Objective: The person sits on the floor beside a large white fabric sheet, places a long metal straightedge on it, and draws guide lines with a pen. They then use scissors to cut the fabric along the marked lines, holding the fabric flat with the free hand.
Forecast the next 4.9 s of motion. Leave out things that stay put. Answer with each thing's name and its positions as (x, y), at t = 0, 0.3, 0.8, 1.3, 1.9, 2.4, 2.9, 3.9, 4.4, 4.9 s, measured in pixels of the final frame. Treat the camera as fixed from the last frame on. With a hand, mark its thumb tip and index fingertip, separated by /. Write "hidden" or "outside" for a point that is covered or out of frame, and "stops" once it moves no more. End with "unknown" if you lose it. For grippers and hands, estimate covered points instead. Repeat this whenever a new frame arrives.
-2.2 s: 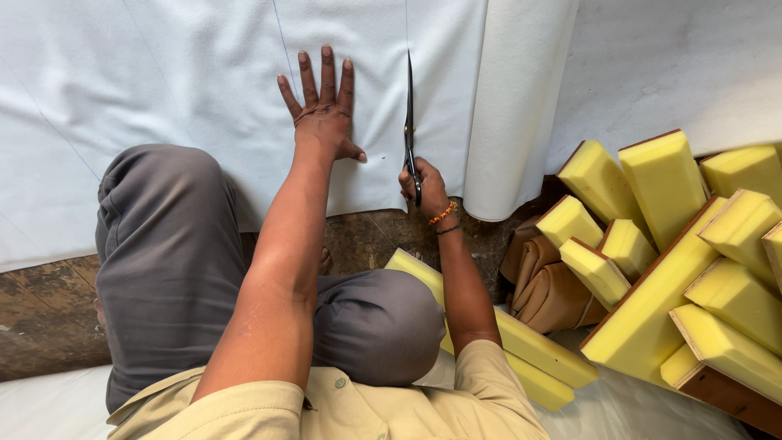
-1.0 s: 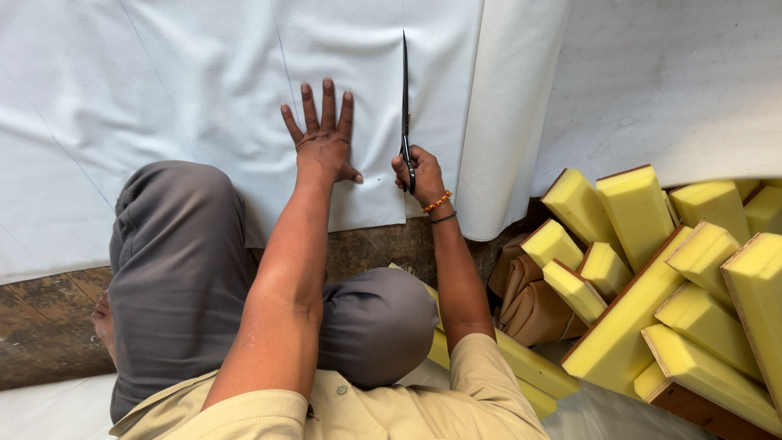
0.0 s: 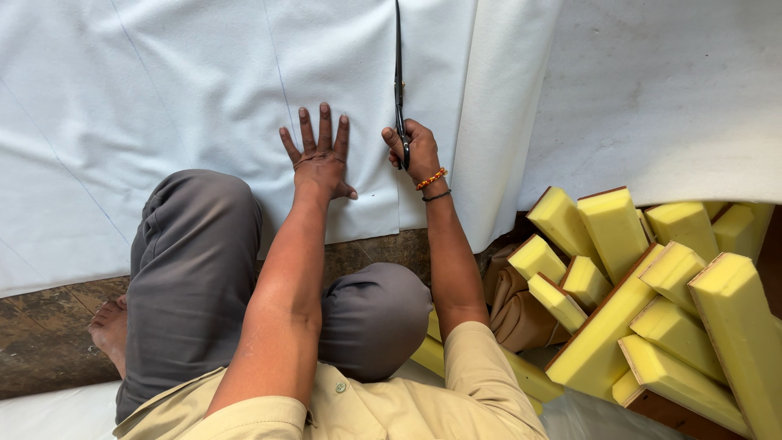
large black tailor's scissors: (398, 86) (398, 68) (398, 56) (398, 44) (399, 10) outside outside outside outside outside
left hand: (357, 201)/(345, 115) (357, 201)/(344, 116) (357, 201)/(345, 117) (356, 200)/(346, 120) (357, 199)/(347, 122) (357, 199)/(347, 121) (357, 200)/(348, 125) outside unknown
right hand: (383, 127)/(394, 141) (388, 111)/(395, 126) (388, 97)/(394, 113) (384, 85)/(392, 103) (384, 50)/(394, 76) (380, 23)/(392, 51) outside/(389, 12) outside/(389, 20) outside/(395, 17) outside/(399, 17)

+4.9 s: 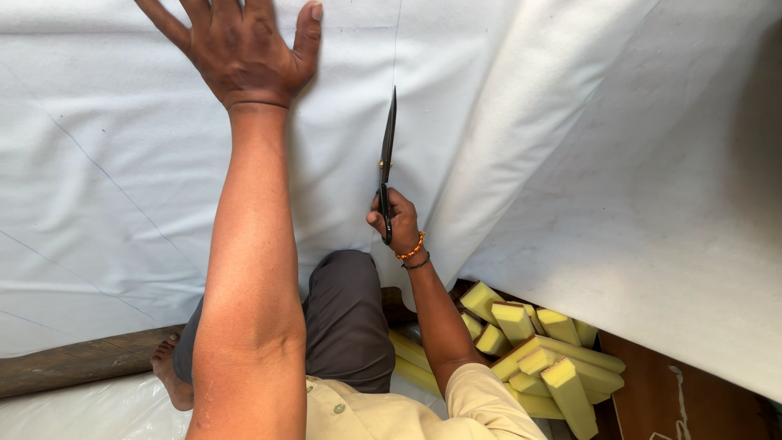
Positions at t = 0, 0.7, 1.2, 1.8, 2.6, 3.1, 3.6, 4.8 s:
large black tailor's scissors: (385, 166) (389, 152) (390, 146) (396, 119) (401, 83) (405, 57) (407, 30) outside
right hand: (368, 215)/(377, 210) (374, 206)/(379, 197) (369, 200)/(381, 197) (371, 174)/(385, 174) (387, 155)/(386, 142) (384, 135)/(387, 127) (383, 106)/(390, 106) (394, 8)/(399, 24)

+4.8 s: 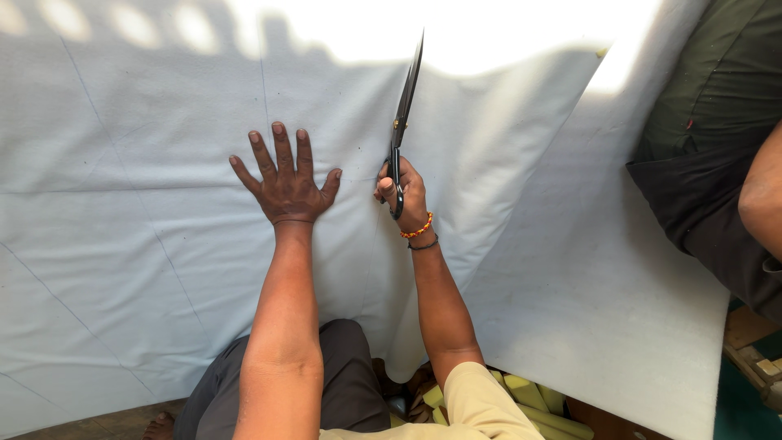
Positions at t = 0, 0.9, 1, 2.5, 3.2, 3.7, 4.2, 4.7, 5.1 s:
large black tailor's scissors: (398, 127) (407, 73) (407, 69) outside outside outside outside outside outside
right hand: (383, 179)/(385, 179) (393, 135)/(390, 138) (388, 128)/(390, 135) (398, 39)/(403, 67) outside/(413, 28) outside outside outside outside

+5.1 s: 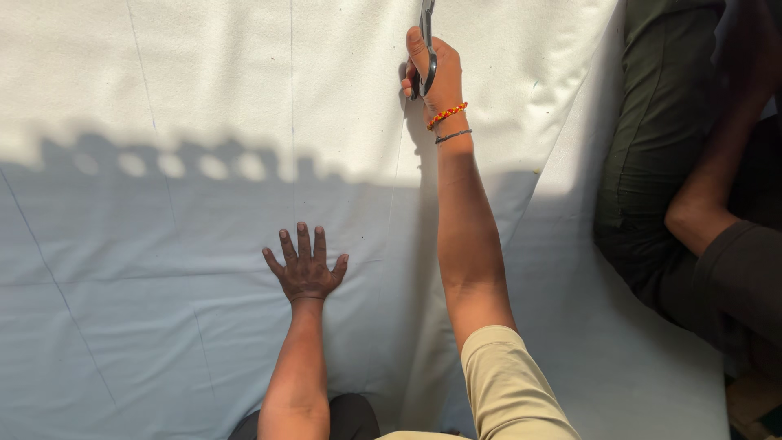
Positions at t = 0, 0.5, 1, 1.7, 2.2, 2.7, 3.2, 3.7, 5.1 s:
large black tailor's scissors: (426, 15) outside outside outside outside outside outside outside (395, 297)
right hand: (413, 31)/(417, 64) outside/(421, 36) outside/(420, 36) outside/(425, 28) outside outside outside outside (370, 294)/(408, 285)

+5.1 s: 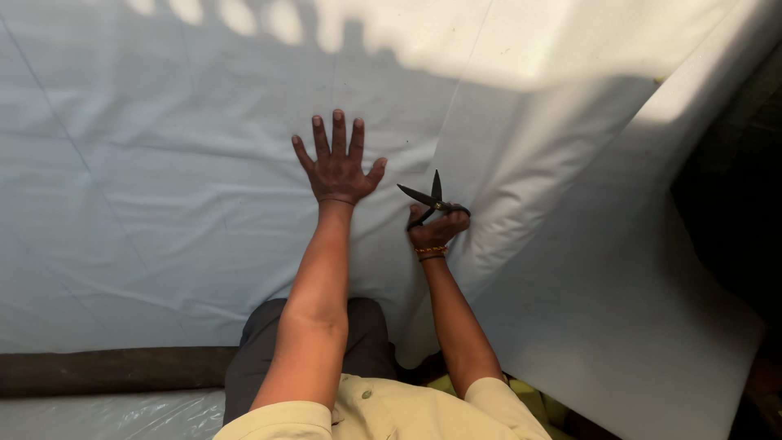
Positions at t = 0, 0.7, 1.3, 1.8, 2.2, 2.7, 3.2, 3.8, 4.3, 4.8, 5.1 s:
large black tailor's scissors: (436, 204) (422, 221) (433, 217) (466, 185) (501, 199) (506, 198) (496, 202) (472, 183) (475, 184) (477, 184) (471, 185)
left hand: (383, 154)/(360, 117) (368, 164)/(334, 136) (383, 148)/(358, 105) (386, 154)/(367, 111) (393, 147)/(370, 106) (461, 221)/(449, 190) (414, 201)/(416, 204) (419, 209)/(422, 208) stops
right hand: (410, 197)/(452, 194) (411, 215)/(444, 212) (412, 207)/(454, 204) (433, 221)/(462, 203) (505, 255)/(506, 232) (515, 243)/(530, 231) (510, 249)/(532, 236) (493, 229)/(520, 210) (495, 229)/(529, 213) (499, 230)/(533, 217) (493, 232)/(523, 213)

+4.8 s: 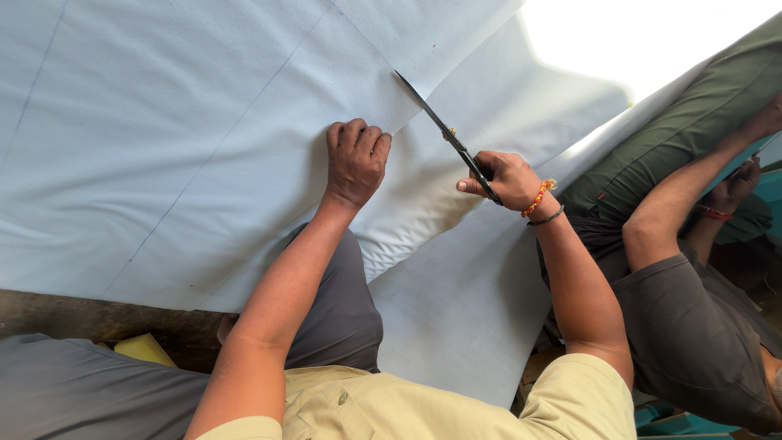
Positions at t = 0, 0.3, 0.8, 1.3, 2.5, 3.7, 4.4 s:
large black tailor's scissors: (448, 134) (443, 132) (430, 115) (431, 115) (397, 73) (375, 46) (359, 29)
left hand: (384, 136)/(384, 137) (383, 139)/(384, 140) (385, 141)/(385, 142) (385, 140)/(384, 140) (380, 145)/(385, 140) (381, 138)/(389, 121) (389, 147)/(393, 105)
right hand: (457, 187)/(484, 186) (454, 186)/(476, 180) (441, 171)/(461, 165) (441, 172)/(467, 165) (411, 137)/(439, 122) (390, 115)/(416, 102) (379, 102)/(408, 89)

